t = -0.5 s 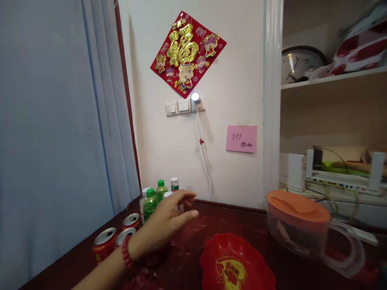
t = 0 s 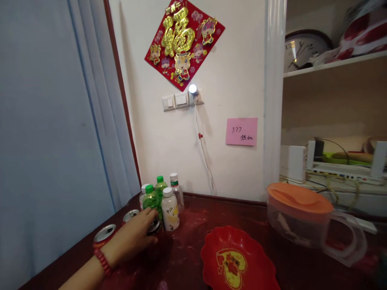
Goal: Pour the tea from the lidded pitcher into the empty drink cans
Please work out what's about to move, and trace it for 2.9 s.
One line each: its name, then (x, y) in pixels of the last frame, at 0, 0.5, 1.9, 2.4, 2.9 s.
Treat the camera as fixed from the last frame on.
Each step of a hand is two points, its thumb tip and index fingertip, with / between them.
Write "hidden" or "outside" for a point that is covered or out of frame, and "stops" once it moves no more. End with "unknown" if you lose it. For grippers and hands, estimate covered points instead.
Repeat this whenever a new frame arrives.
clear pitcher with orange lid: (299, 216) (299, 216) hidden (299, 218) (302, 232)
black and red drink can: (154, 223) (219, 238) (227, 246) (228, 242) (229, 243)
left hand: (153, 239)/(160, 221) (218, 243)/(220, 215) (233, 270)/(228, 223) (231, 259)/(227, 223) (232, 257)/(229, 224)

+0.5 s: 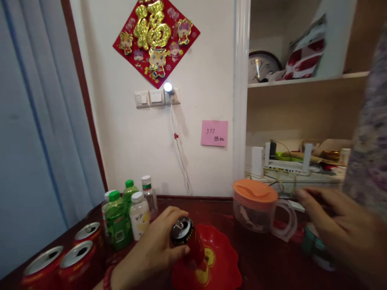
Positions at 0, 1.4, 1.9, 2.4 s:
clear pitcher with orange lid: (255, 207) hidden (257, 210) (257, 222)
black and red drink can: (188, 242) (198, 248) (199, 243) (199, 244)
left hand: (186, 247)/(191, 218) (201, 271)/(199, 224) (200, 260)/(199, 224) (201, 258)/(200, 225)

